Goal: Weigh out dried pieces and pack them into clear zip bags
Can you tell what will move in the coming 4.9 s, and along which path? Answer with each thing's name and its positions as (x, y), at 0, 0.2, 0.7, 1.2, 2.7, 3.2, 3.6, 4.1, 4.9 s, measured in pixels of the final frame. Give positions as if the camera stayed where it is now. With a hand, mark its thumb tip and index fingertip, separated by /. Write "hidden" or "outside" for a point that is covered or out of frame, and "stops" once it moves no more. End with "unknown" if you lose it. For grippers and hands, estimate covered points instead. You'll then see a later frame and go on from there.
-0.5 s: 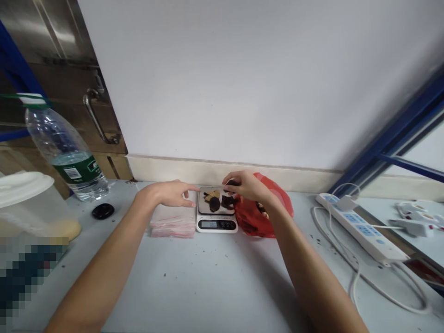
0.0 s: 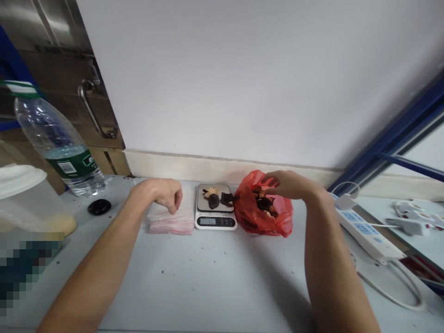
clear zip bag: (171, 209) (178, 196) (213, 184) (219, 187) (193, 181) (192, 189) (196, 195) (195, 195) (189, 192)
left hand: (172, 212)/(173, 212) (178, 196)/(179, 198) (210, 166)/(201, 162) (221, 215)/(221, 154) (196, 196)/(200, 160) (194, 205)/(198, 171) (196, 214)/(203, 187) (196, 213)/(203, 186) (188, 209)/(194, 180)
right hand: (265, 191)/(260, 188) (253, 180)/(246, 176) (214, 178)/(221, 184) (213, 168)/(228, 177) (233, 185)/(230, 184) (228, 206)/(218, 198) (229, 201)/(222, 197) (228, 203)/(221, 197) (235, 185)/(229, 184)

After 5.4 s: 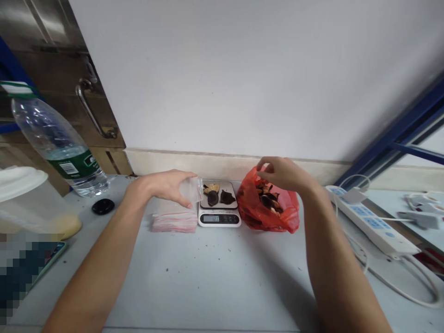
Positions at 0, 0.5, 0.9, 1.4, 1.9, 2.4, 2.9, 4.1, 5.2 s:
large dark dried piece: (227, 197) (227, 197) (227, 197) (229, 198) (225, 183) (212, 170) (221, 170) hidden hidden
small dark dried piece: hidden hidden hidden hidden (262, 176) (228, 192) (229, 195) (229, 195) (227, 192)
clear zip bag: (191, 190) (190, 197) (172, 202) (172, 202) (172, 202) (172, 202) hidden (190, 198) (194, 191)
left hand: (192, 207)/(199, 178) (190, 217)/(201, 179) (226, 196)/(222, 192) (224, 203)/(226, 199) (221, 188)/(223, 180) (210, 175)/(210, 166) (221, 175)/(220, 164) (194, 216)/(211, 184) (197, 209)/(203, 176)
right hand: (261, 177)/(255, 175) (266, 202)/(265, 199) (268, 203)/(266, 200) (269, 199)/(260, 195) (262, 176)/(257, 170) (230, 189)/(221, 185) (224, 168)/(221, 165) (240, 172)/(236, 169) (235, 196)/(226, 193)

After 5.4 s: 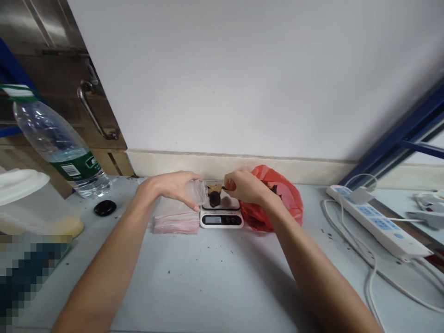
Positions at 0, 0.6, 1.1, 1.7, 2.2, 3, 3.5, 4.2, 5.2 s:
bunch of tan and dark dried pieces: (214, 195) (213, 193) (219, 189) (183, 198) (207, 217) (225, 204) (222, 205) (220, 212) (217, 200)
clear zip bag: (196, 192) (189, 188) (193, 191) (191, 186) (209, 194) (228, 189) (226, 189) (224, 196) (226, 189)
left hand: (199, 211)/(204, 183) (193, 202)/(195, 177) (196, 207)/(201, 182) (205, 198)/(208, 175) (211, 166)/(215, 169) (211, 168)/(207, 170) (221, 170)/(221, 176) (217, 175)/(214, 181) (221, 167)/(225, 174)
right hand: (231, 191)/(226, 194) (212, 201)/(204, 191) (221, 197)/(215, 189) (211, 180)/(204, 172) (227, 174)/(230, 175) (236, 173)/(250, 172) (228, 171)/(223, 168) (226, 175)/(224, 179) (246, 191)/(233, 171)

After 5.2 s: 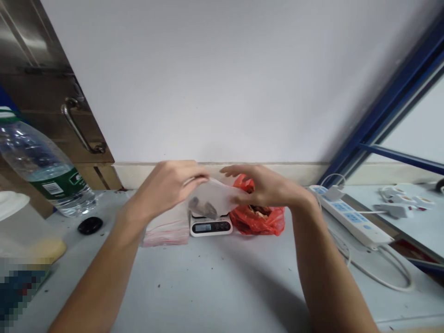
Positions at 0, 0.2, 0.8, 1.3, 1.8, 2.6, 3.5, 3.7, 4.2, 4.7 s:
bunch of tan and dark dried pieces: (205, 208) (223, 214) (290, 203) stops
clear zip bag: (212, 198) (230, 206) (297, 216) stops
bunch of brown dried pieces: hidden hidden hidden hidden (257, 198) (205, 205) stops
left hand: (205, 178)/(210, 184) (231, 184)/(242, 189) (224, 189)/(224, 196) (219, 189)/(220, 194) (211, 188)/(213, 191) (179, 203)/(184, 190) (179, 204)/(181, 193) (178, 204)/(181, 193) (178, 204)/(182, 191) (180, 206)/(187, 192)
right hand: (231, 198)/(218, 180) (240, 198)/(235, 208) (289, 228)/(275, 209) (250, 207)/(245, 203) (257, 201)/(252, 205) (205, 210)/(201, 204) (251, 206)/(242, 203) (253, 206)/(245, 205) (254, 191)/(246, 188) (251, 187)/(243, 182)

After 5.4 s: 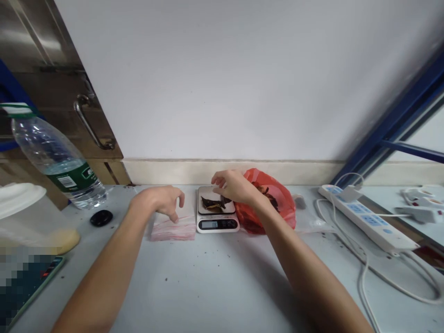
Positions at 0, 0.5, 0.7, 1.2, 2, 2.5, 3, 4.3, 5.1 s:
bunch of brown dried pieces: (215, 203) (215, 203) (215, 203) (215, 203) (215, 203) (215, 203) (215, 203) (215, 193) (198, 182)
round tan dried piece: hidden (236, 229) (236, 229) (245, 249) (221, 201) (221, 201) (221, 201) hidden hidden
clear zip bag: (173, 214) (182, 194) (189, 185) (179, 196) (184, 196) (201, 189) (200, 184) (186, 195) (187, 194)
left hand: (176, 222)/(180, 211) (183, 192)/(184, 189) (185, 186)/(184, 179) (172, 194)/(175, 189) (179, 195)/(180, 191) (204, 184)/(197, 173) (207, 202)/(202, 169) (192, 211)/(192, 185) (204, 206)/(207, 182)
right hand: (216, 190)/(210, 187) (220, 187)/(211, 185) (218, 201)/(212, 200) (243, 262)/(236, 254) (215, 187)/(208, 188) (205, 184)/(202, 182) (205, 169)/(210, 175) (223, 196)/(221, 205) (214, 186)/(209, 180)

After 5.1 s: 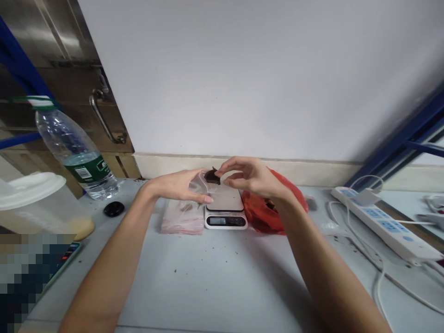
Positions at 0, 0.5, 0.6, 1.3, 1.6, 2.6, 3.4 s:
bunch of brown dried pieces: (212, 177) (201, 198) (207, 211) (227, 204) (233, 202) (229, 200) (323, 154)
clear zip bag: (197, 190) (206, 188) (209, 195) (227, 194) (230, 194) (229, 190) (331, 163)
left hand: (215, 202)/(216, 178) (215, 189)/(221, 171) (214, 179)/(220, 174) (217, 177)/(213, 181) (224, 178)/(221, 184) (215, 173)/(209, 181) (257, 170)/(261, 169)
right hand: (225, 182)/(220, 176) (224, 181)/(220, 181) (226, 179)/(229, 180) (237, 179)/(239, 169) (225, 177)/(224, 181) (246, 172)/(251, 178) (343, 177)/(320, 151)

